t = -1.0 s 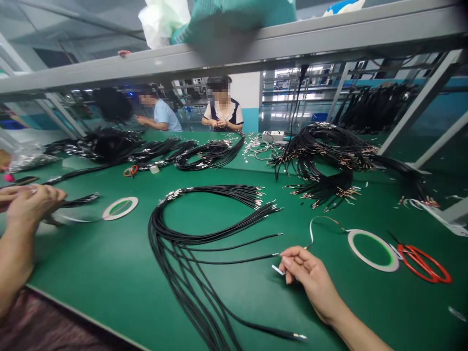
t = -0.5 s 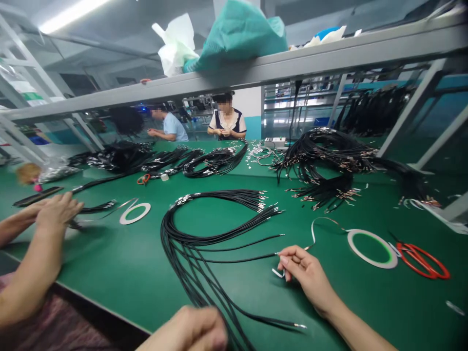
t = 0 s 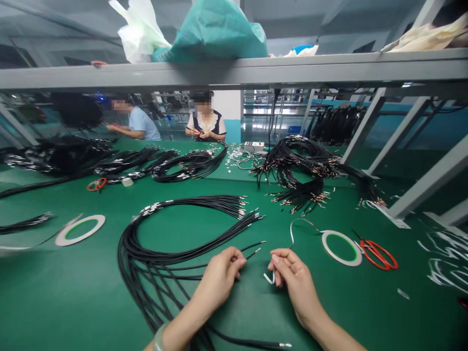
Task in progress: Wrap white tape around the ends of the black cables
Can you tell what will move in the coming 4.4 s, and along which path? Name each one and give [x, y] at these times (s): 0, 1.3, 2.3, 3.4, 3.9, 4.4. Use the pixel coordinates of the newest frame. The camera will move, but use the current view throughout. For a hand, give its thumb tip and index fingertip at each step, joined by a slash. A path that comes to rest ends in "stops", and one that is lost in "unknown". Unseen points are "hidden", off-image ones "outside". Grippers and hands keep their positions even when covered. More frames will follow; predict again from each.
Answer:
black cable: [192, 278] [204, 279] stops
white tape strip: [271, 279] [275, 264] [268, 265] [269, 285] [266, 291] [265, 292]
left hand: [245, 260]/[246, 267] [258, 268]/[261, 273] [262, 269]/[261, 263] [261, 275]/[266, 267] [262, 268]/[264, 272] [261, 267]/[263, 274]
right hand: [276, 256]/[272, 255] [276, 255]/[278, 248] [276, 264]/[268, 252] [268, 268]/[266, 262] [265, 272]/[261, 264] [265, 272]/[264, 257]

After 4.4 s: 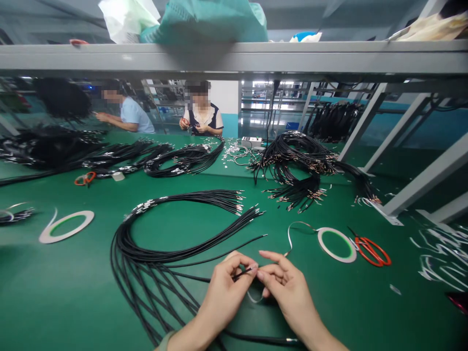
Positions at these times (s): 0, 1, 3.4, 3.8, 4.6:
white tape strip: [260, 291] [265, 273] [262, 282] [263, 282] [264, 286]
left hand: [256, 266]/[258, 272] [249, 259]/[251, 259] [255, 270]/[258, 269] [254, 270]/[259, 270] [255, 272]/[263, 268]
right hand: [260, 270]/[259, 255] [266, 256]/[262, 257] [261, 266]/[262, 276] stops

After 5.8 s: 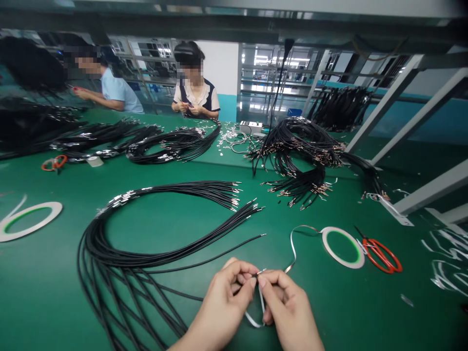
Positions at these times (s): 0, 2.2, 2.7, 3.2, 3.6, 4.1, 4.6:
black cable: [189, 295] [179, 305] [179, 301] [182, 299] [180, 298] [178, 302] [176, 303]
white tape strip: [261, 299] [251, 297] [254, 298] [262, 291] [260, 295] [257, 291] [256, 291]
left hand: [258, 276]/[261, 275] [260, 278]/[259, 273] [256, 274]/[257, 270] [252, 267]/[253, 263] [252, 263]/[253, 269] [253, 269]/[250, 263] [254, 267]/[250, 267]
right hand: [260, 278]/[257, 284] [312, 285]/[303, 263] [262, 278]/[251, 276] [260, 274]/[254, 275] [257, 276]/[251, 280] stops

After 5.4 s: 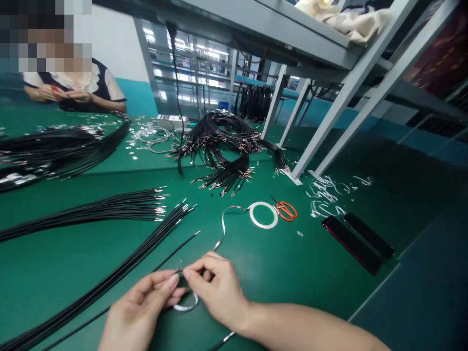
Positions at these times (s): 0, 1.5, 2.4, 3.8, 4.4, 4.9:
black cable: [80, 328] outside outside outside outside outside
white tape strip: [194, 296] [185, 306] [189, 303] [183, 311] [177, 317] [177, 315]
left hand: [182, 279]/[177, 274] [177, 286]/[179, 299] [181, 285]/[179, 288] [179, 283]/[177, 295] [176, 287]/[177, 307] [178, 288]/[181, 301]
right hand: [189, 273]/[185, 276] [183, 284]/[177, 292] [186, 281]/[182, 290] [182, 285]/[177, 296] [181, 287]/[176, 295] [181, 285]/[179, 292]

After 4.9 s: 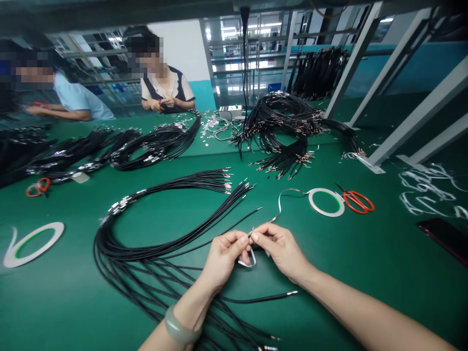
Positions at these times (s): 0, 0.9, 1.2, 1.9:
white tape strip: [252, 253] [255, 226] [261, 217] [262, 218]
left hand: [252, 236]/[254, 246] [254, 242]/[254, 255] [244, 229]/[245, 214] [291, 247]/[320, 237]
right hand: [254, 235]/[252, 239] [251, 237]/[257, 216] [254, 228]/[261, 210] [256, 225]/[260, 208]

